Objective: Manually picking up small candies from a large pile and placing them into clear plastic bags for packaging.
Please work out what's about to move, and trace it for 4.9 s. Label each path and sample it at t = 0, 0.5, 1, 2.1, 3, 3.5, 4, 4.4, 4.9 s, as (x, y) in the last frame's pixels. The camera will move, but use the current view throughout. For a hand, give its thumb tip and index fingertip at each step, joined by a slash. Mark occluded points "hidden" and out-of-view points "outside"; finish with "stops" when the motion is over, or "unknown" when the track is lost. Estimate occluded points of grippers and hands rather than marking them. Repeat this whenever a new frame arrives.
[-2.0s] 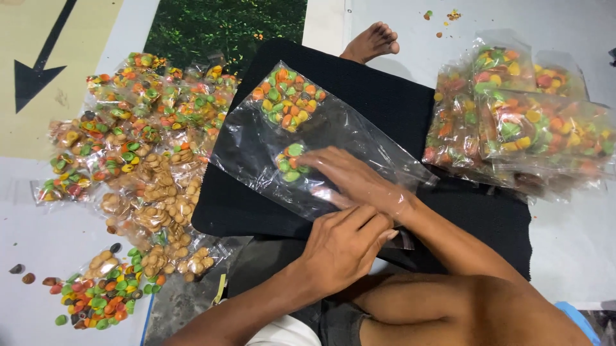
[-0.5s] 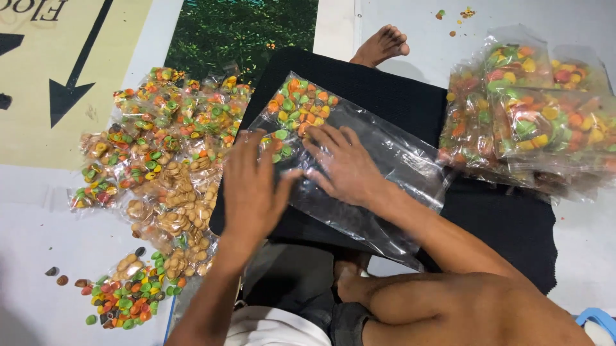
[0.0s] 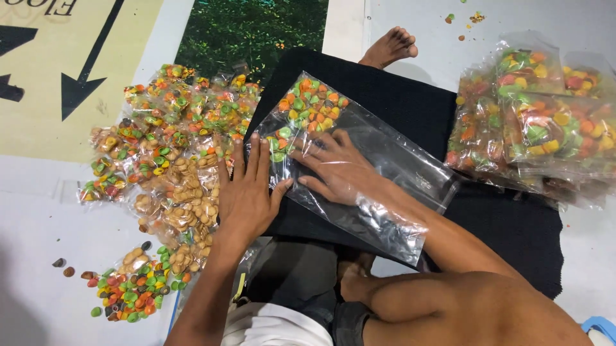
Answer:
small packet of mostly green candies: (280, 143) (275, 134) (276, 130) (275, 129) (281, 139) stops
small packet of red, yellow and green candies: hidden hidden hidden hidden hidden hidden (114, 160) (204, 116) (379, 154)
left hand: (290, 177)/(265, 143) (290, 181)/(267, 143) (291, 182)/(270, 147) (295, 195)/(279, 153) (170, 186)/(168, 185) (140, 169)/(111, 173) (122, 165)/(122, 166) (175, 113)/(179, 112) (374, 138)/(376, 140)
right hand: (304, 178)/(290, 151) (295, 179)/(288, 146) (313, 167)/(311, 139) (299, 181)/(284, 151) (483, 237)/(483, 220) (494, 238)/(494, 218) (492, 231)/(494, 217) (471, 216)/(468, 200) (368, 173)/(376, 142)

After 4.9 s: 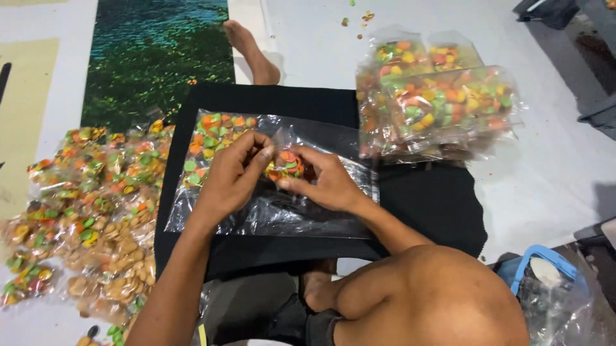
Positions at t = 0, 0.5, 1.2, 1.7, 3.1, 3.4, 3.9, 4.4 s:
small packet of red, yellow and green candies: (286, 165) (292, 159) (294, 170) (294, 170) (305, 149) (301, 154) (302, 152) (362, 156)
left hand: (271, 152)/(276, 154) (289, 168)/(287, 148) (288, 159)/(298, 155) (285, 157)/(296, 152) (278, 149)/(267, 144) (308, 174)/(289, 141) (299, 167)/(288, 144) (305, 207)/(301, 185)
right hand: (283, 185)/(284, 154) (298, 166)/(301, 157) (303, 159)/(306, 158) (303, 157)/(305, 155) (307, 155)/(314, 139) (303, 161)/(302, 153) (301, 161)/(305, 128) (365, 166)/(372, 149)

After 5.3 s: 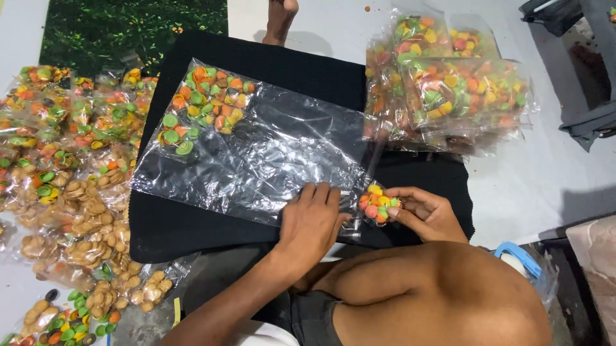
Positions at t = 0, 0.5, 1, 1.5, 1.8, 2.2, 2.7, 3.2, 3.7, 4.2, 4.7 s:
large clear plastic bag: (262, 149) (266, 151) (260, 153) (259, 159) (257, 165) (254, 164) (258, 166) (283, 166) stops
small packet of red, yellow and green candies: (378, 204) (365, 191) (286, 182) (212, 186) (178, 184) (161, 180) (155, 178) (175, 183) stops
small packet of multicolored candies: hidden hidden hidden hidden hidden hidden hidden hidden hidden (38, 153) (60, 156)
left hand: (348, 214)/(336, 194) (350, 198)/(346, 199) (350, 204)/(345, 206) (344, 209)/(344, 204) (341, 216)/(344, 208) (339, 217)/(342, 208) (347, 213)/(352, 207) (204, 206)/(198, 201) (93, 222)/(78, 215) (82, 147)/(30, 138) (74, 167)/(59, 158)
right hand: (390, 214)/(386, 195) (379, 203)/(375, 183) (315, 195)/(295, 172) (242, 189)/(230, 174) (211, 184)/(199, 171) (214, 180)/(188, 171) (208, 196)/(176, 188) (310, 186)/(287, 152) (315, 178)/(303, 147) (316, 181)/(303, 150) (317, 183)/(306, 152)

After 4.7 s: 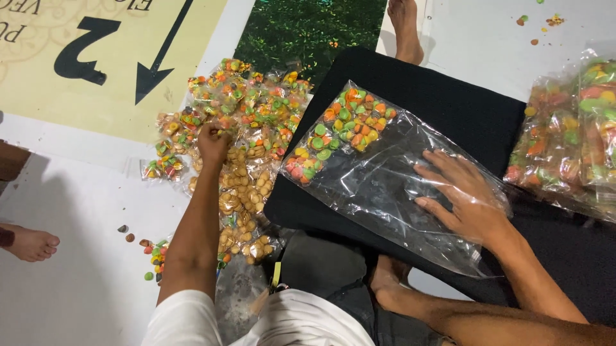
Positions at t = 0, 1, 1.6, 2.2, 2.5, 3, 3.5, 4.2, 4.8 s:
small packet of multicolored candies: (222, 126) (424, 131) (437, 151) (430, 157) (432, 160) (430, 160) (429, 164) (428, 165) (432, 159)
left hand: (227, 136)/(221, 127) (426, 145)/(430, 115) (435, 141)/(439, 134) (434, 130)/(434, 136) (438, 133)/(439, 135) (437, 132)/(438, 131) (434, 133)/(434, 137) (436, 132)/(437, 137) (437, 144)/(438, 141)
right hand: (420, 204)/(418, 172) (465, 161)/(471, 134) (452, 147)/(448, 143) (450, 148)/(445, 147) (449, 149)/(446, 144) (448, 147)/(442, 150) (447, 148)/(443, 144) (445, 151)/(443, 142) (455, 145)/(459, 129)

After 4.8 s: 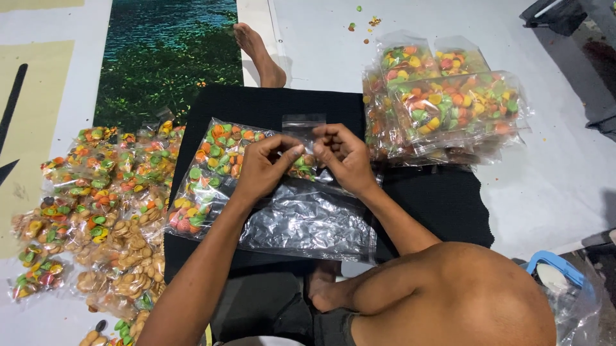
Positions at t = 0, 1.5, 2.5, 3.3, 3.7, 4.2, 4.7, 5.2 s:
small packet of multicolored candies: (304, 161) (301, 143) (298, 143) (328, 156) (394, 211) (393, 217) (335, 215) (253, 207)
left hand: (302, 148)/(303, 145) (302, 151)/(297, 128) (306, 150)/(296, 132) (311, 164)/(302, 128) (358, 235)/(334, 225) (344, 224)/(333, 229) (341, 226)/(331, 225) (339, 228)/(329, 228)
right hand: (315, 144)/(316, 130) (306, 154)/(308, 127) (315, 157)/(307, 150) (338, 154)/(340, 141) (412, 211)/(409, 205) (406, 217)/(401, 209) (349, 225)/(340, 210) (286, 212)/(266, 195)

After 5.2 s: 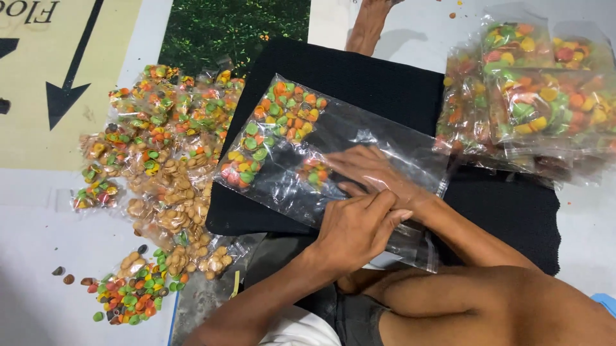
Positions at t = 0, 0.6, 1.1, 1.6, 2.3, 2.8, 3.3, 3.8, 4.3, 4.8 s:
large clear plastic bag: (335, 171) (340, 170) (342, 168) (342, 169) (362, 155) stops
small packet of multicolored candies: (313, 172) (293, 163) (283, 154) (274, 150) stops
small packet of multicolored candies: hidden hidden hidden hidden (82, 181) (82, 181) (91, 181) (82, 162) (103, 152) (103, 152)
small packet of green, red and dark candies: hidden hidden hidden hidden hidden hidden hidden (90, 187) (90, 187) (102, 183)
left hand: (404, 214)/(391, 211) (344, 239)/(354, 211) (331, 234)/(350, 219) (307, 211)/(293, 166) (222, 192)/(211, 178) (111, 202)/(102, 199) (104, 187)/(94, 188) (43, 177)/(39, 167) (104, 200)/(95, 203) (126, 188)/(93, 194)
right hand: (341, 184)/(323, 162) (333, 193)/(307, 170) (320, 189)/(291, 159) (328, 191)/(309, 159) (492, 218)/(494, 192) (487, 210)/(489, 191) (484, 215)/(488, 200) (485, 212)/(490, 196) (492, 212)/(497, 198) (496, 211)/(500, 197)

